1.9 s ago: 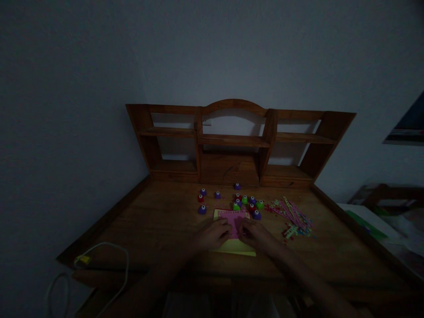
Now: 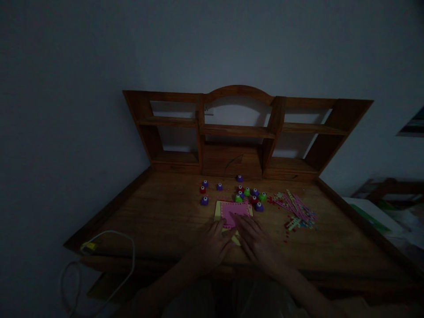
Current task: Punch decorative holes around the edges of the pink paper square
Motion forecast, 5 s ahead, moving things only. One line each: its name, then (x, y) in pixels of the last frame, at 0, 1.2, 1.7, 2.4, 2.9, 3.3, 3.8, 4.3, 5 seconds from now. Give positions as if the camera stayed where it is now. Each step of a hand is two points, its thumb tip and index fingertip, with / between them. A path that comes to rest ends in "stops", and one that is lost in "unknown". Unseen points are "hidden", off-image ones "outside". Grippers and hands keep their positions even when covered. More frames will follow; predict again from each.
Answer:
left hand: (232, 244)/(237, 229) (222, 228)/(226, 219) (231, 230)/(228, 228) (230, 226)/(233, 224) (230, 234)/(239, 234) (221, 236)/(231, 232) (213, 244)/(227, 233) (237, 256)/(241, 233) (220, 254)/(226, 232)
right hand: (244, 239)/(233, 224) (254, 230)/(247, 220) (241, 229)/(245, 230) (244, 229)/(244, 230) (244, 230)/(243, 228) (244, 230)/(242, 229) (242, 230)/(243, 225) (248, 247)/(237, 230) (258, 248)/(248, 230)

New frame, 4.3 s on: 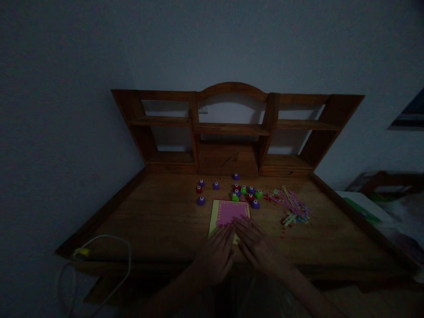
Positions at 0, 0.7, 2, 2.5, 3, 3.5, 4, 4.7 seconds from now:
left hand: (234, 255)/(237, 231) (218, 253)/(222, 231) (227, 252)/(238, 231) (218, 248)/(228, 229) (203, 241)/(208, 221) (219, 218)/(219, 201) stops
right hand: (245, 245)/(233, 229) (255, 245)/(245, 228) (253, 251)/(238, 238) (260, 254)/(246, 235) (261, 239)/(251, 223) (219, 229)/(221, 219) (217, 230)/(219, 223) (215, 229)/(219, 225)

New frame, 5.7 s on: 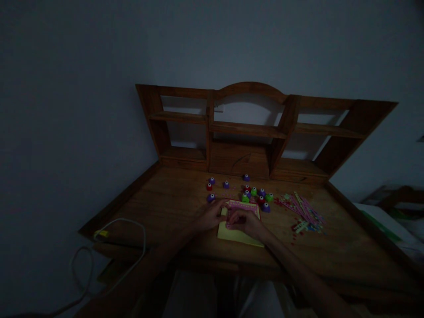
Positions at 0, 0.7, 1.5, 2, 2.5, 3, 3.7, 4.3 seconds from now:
left hand: (227, 217)/(231, 203) (226, 217)/(232, 206) (227, 220)/(231, 206) (232, 226)/(233, 207) (231, 226)/(233, 207) (232, 227)/(233, 207) (235, 228)/(233, 207) (238, 228)/(233, 208)
right hand: (230, 228)/(231, 225) (229, 228)/(230, 226) (235, 232)/(233, 227) (235, 229)/(234, 227) (235, 232)/(235, 230) (236, 229)/(236, 225) (240, 231)/(239, 226) (245, 232)/(243, 226)

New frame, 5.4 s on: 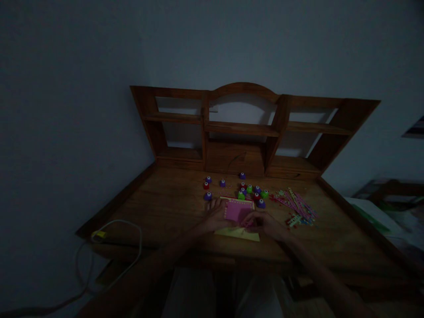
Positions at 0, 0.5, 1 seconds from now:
thin punched pink paper strip: (243, 230) (251, 230) (251, 234)
right hand: (248, 232)/(245, 226) (252, 233)/(249, 228) (263, 237)/(261, 235)

